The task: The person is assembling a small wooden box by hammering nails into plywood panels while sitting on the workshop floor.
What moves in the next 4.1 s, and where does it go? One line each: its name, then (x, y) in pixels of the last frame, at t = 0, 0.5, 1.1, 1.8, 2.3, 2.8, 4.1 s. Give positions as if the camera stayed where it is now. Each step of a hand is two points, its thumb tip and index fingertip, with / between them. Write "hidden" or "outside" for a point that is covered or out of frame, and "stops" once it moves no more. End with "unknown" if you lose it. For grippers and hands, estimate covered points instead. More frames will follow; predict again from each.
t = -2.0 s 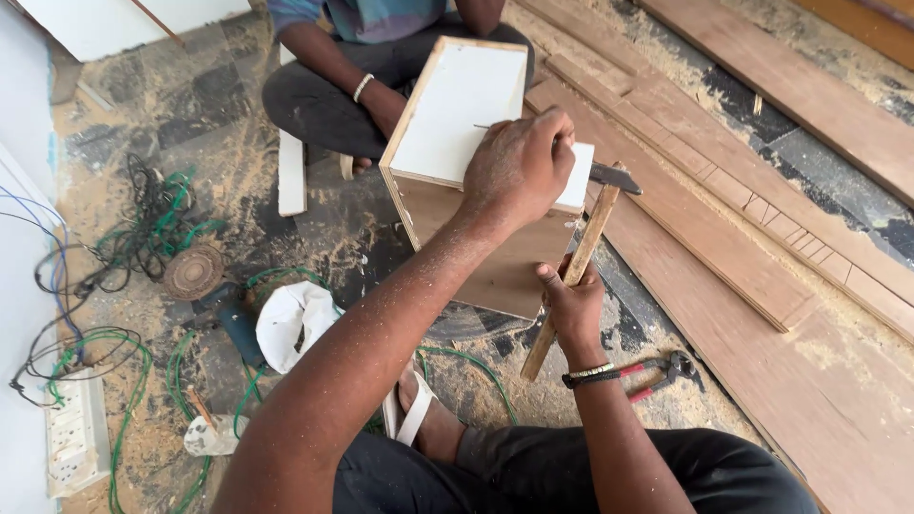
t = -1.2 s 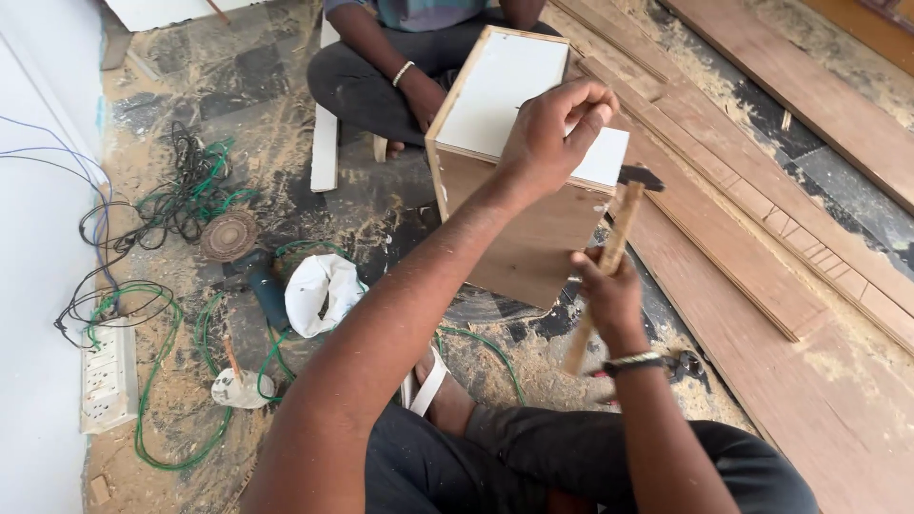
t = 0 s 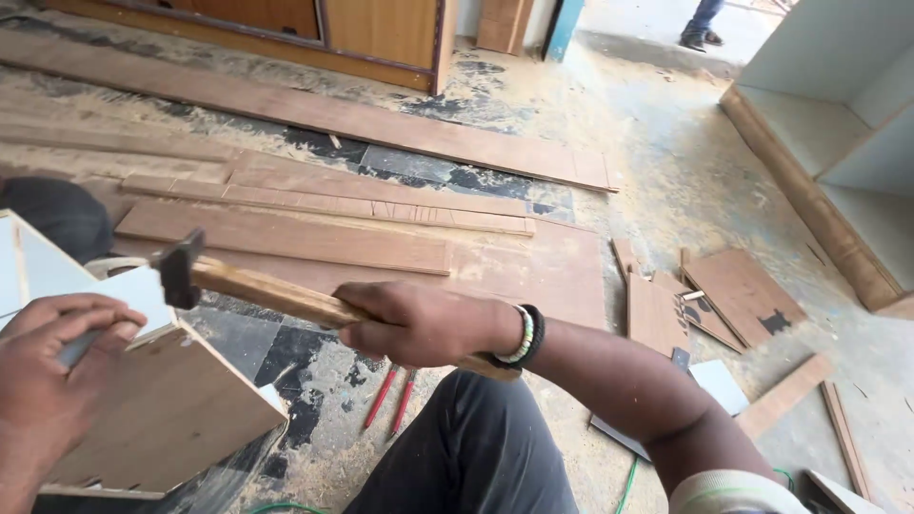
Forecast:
wooden-handled hammer: (307, 304) (280, 277) (271, 264) (267, 257) (285, 225) hidden (284, 218)
left hand: (126, 334)/(128, 330) (139, 318)/(133, 312) (130, 315)/(125, 313) (140, 307)/(128, 311) (145, 310)/(135, 310) (139, 308)/(129, 311) (136, 309)/(120, 308)
right hand: (342, 337)/(347, 336) (301, 296)/(330, 306) (308, 282)/(337, 293) (304, 288)/(306, 273) (342, 235)/(346, 227) unknown

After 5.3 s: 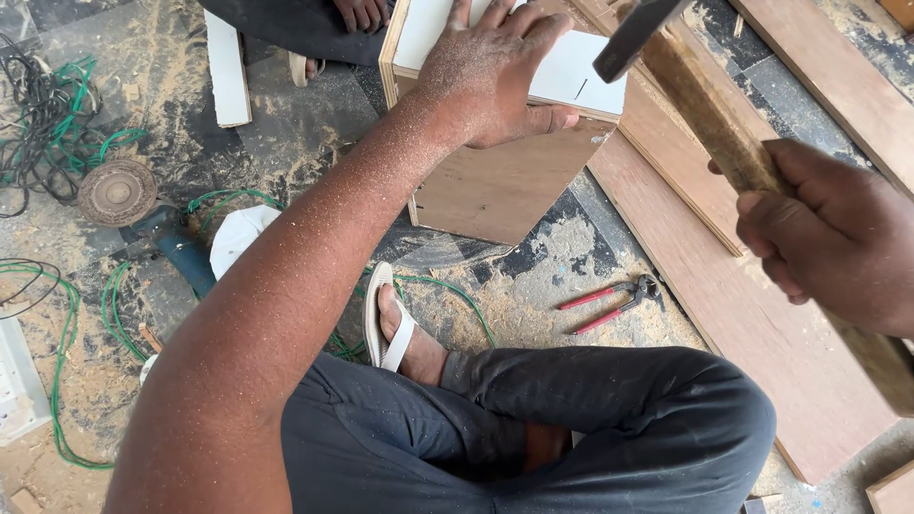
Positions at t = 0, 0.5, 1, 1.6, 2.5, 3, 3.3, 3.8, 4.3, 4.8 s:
wooden-handled hammer: (735, 150) (674, 106) (658, 78) (655, 78) (725, 165) (722, 164) (728, 168) (720, 175) (738, 163) (890, 44)
left hand: (571, 125)/(558, 13) (570, 120)/(561, 10) (605, 156)/(539, 87) (594, 136)/(553, 97) (588, 140)/(542, 107) (593, 140)/(537, 92) (589, 138)/(545, 71) (554, 114)/(574, 24) (553, 122)/(574, 34) (553, 124)/(575, 36)
right hand: (754, 195)/(741, 199) (633, 124)/(630, 117) (611, 79)/(628, 83) (613, 79)/(623, 82) (719, 204)/(743, 211) (709, 207)/(737, 209) (712, 212)/(740, 214) (708, 221)/(732, 230) (733, 205)/(731, 212) (707, 216)/(722, 220)

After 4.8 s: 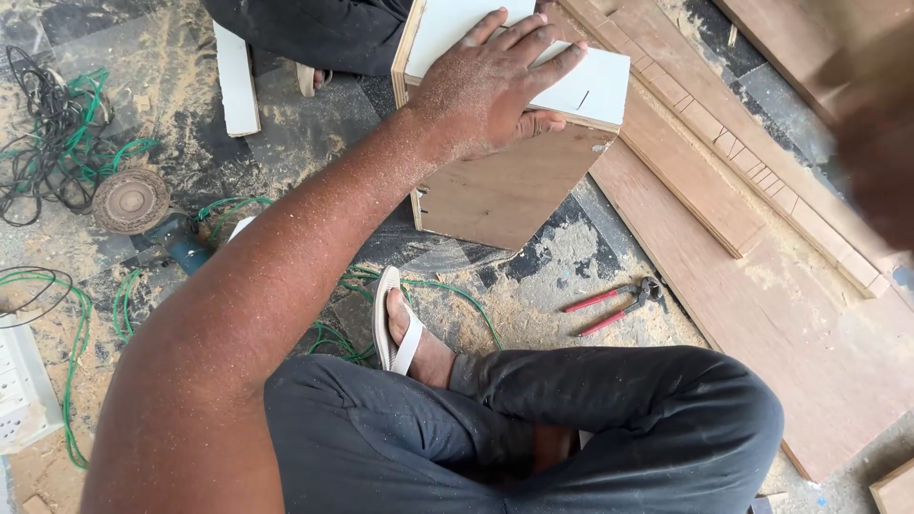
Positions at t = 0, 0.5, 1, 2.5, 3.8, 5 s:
wooden-handled hammer: (871, 43) (875, 165) (879, 284) (864, 81) (471, 304) (739, 101)
plywood box with white L-shaped panel: (503, 109) (503, 109) (503, 109) (503, 109) (481, 74) (499, 98)
left hand: (559, 127)/(578, 45) (558, 124)/(575, 41) (551, 123)/(565, 39) (552, 128)/(569, 36) (421, 236)/(417, 235) (519, 190)/(489, 68)
right hand: (710, 208)/(724, 212) (735, 175)/(742, 173) (715, 166)/(732, 167) (691, 200)/(707, 199) (613, 95)/(552, 79) (757, 147)/(758, 143)

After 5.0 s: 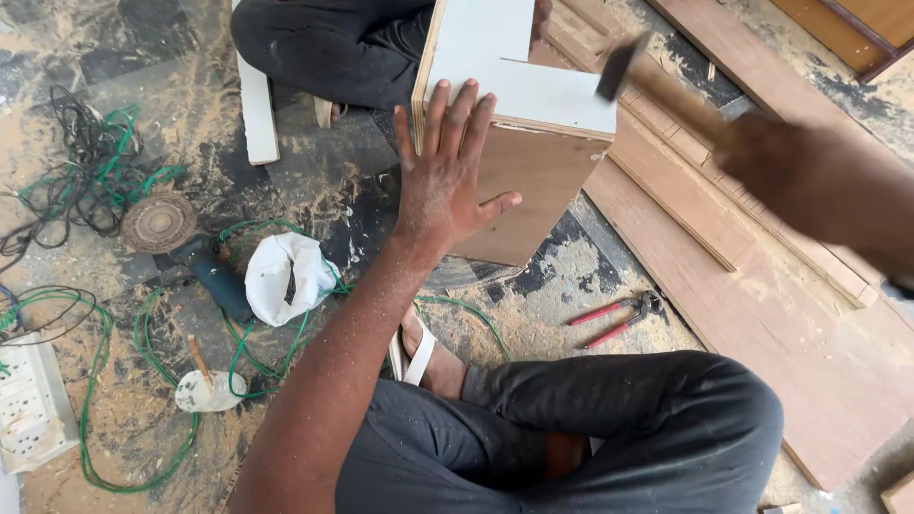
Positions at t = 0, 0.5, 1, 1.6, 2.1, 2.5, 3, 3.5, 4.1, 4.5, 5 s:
wooden-handled hammer: (707, 121) (808, 75) (645, 326) (529, 342) (530, 329) (539, 345) (549, 341) (555, 328) stops
left hand: (517, 207)/(486, 101) (513, 216)/(483, 111) (390, 187)/(378, 164) (271, 284)/(268, 293) (312, 271)/(311, 265) (286, 297)/(281, 299) (316, 226)/(314, 242) (388, 220)/(390, 210) (499, 157)/(499, 149) (492, 110)/(488, 107) (483, 99)/(479, 97)
right hand: (725, 160)/(728, 157) (746, 142)/(766, 145) (663, 351)/(660, 312) (537, 358)/(534, 342) (529, 340)/(535, 349) (532, 360)/(536, 357) (546, 361)/(544, 350) (550, 339)/(549, 345) stops

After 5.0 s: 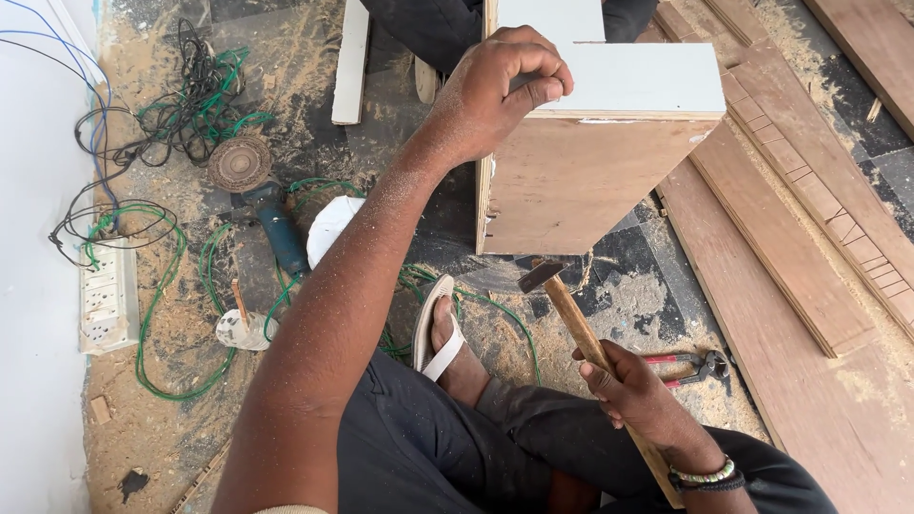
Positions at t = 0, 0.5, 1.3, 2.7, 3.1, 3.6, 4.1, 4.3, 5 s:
wooden-handled hammer: (593, 354) (714, 265) (753, 94) (706, 140) (719, 140) (804, 159) (908, 183) (676, 177) (759, 165)
left hand: (563, 89)/(561, 87) (562, 90)/(559, 90) (561, 92)/(556, 93) (559, 92)/(549, 93) (564, 126)/(553, 51) (558, 146)/(534, 29) (564, 139)/(530, 26) stops
right hand: (582, 366)/(576, 364) (724, 309)/(700, 297) (734, 154)/(738, 153) (708, 176)/(724, 181) (716, 180)/(741, 204) (688, 194)/(713, 206) (696, 181)/(735, 191) (680, 212)/(718, 218) (727, 147)/(750, 155)

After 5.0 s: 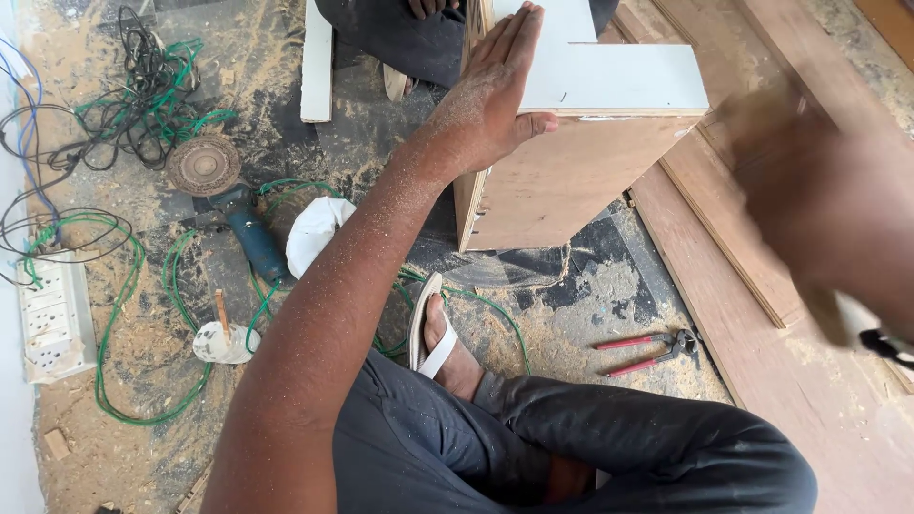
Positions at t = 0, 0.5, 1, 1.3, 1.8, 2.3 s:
wooden-handled hammer: (764, 143) (694, 136) (830, 71) (754, 111) (830, 57) (796, 96)
right hand: (739, 127)/(752, 135) (694, 173)/(718, 161) (764, 79)/(783, 117) (750, 145)/(770, 167) (776, 98)/(788, 117) (773, 98)/(784, 116)

